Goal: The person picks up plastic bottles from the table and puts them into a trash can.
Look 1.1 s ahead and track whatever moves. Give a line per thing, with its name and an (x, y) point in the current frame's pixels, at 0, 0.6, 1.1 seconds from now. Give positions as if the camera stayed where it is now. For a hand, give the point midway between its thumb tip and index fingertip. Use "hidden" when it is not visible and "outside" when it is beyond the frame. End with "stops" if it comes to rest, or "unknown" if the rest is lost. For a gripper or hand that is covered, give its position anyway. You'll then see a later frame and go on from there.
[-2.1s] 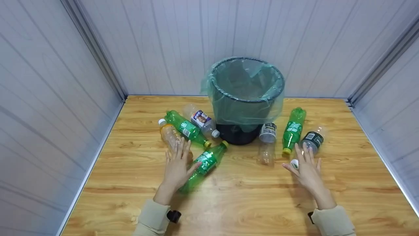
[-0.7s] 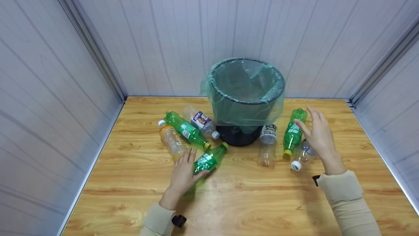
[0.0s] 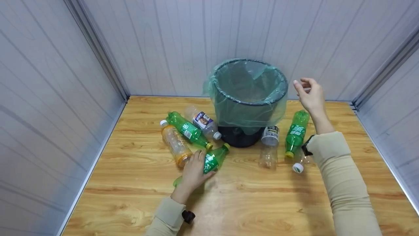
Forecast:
right hand: (295, 79) (284, 76) (282, 80)

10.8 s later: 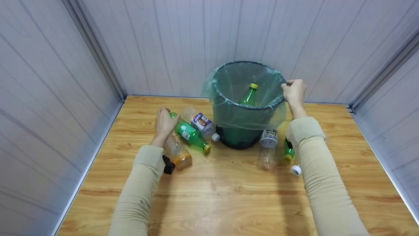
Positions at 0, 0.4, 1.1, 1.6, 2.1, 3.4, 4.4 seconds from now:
clear bottle with orange label: (175, 148) (175, 148) (175, 148) (175, 147) (175, 146) (170, 139) (166, 118)
left hand: (173, 112) (164, 118) (162, 126) (166, 129) (169, 131) (160, 126) (157, 103)

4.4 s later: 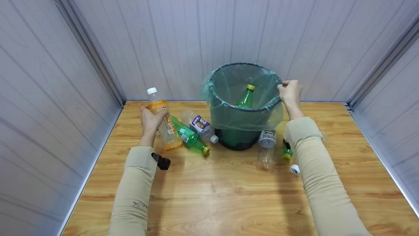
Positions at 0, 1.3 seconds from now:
clear bottle with orange label: (164, 122) (187, 89)
left hand: (155, 108) (180, 71)

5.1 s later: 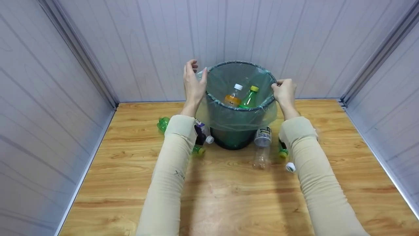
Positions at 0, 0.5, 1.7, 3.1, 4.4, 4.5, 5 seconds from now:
green soda bottle with yellow cap: (179, 136) (179, 136) (179, 136) (180, 136) (176, 131) (176, 130) (174, 125)
left hand: (200, 64) (184, 77) (181, 127) (186, 136) (179, 131) (177, 129) (172, 125)

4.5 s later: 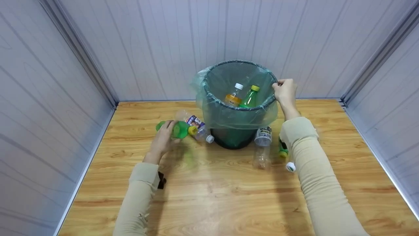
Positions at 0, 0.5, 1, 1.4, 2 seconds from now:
green soda bottle with yellow cap: (176, 129) (174, 124) (176, 117) (177, 109) (184, 93)
left hand: (178, 129) (172, 124) (173, 117) (173, 109) (176, 94)

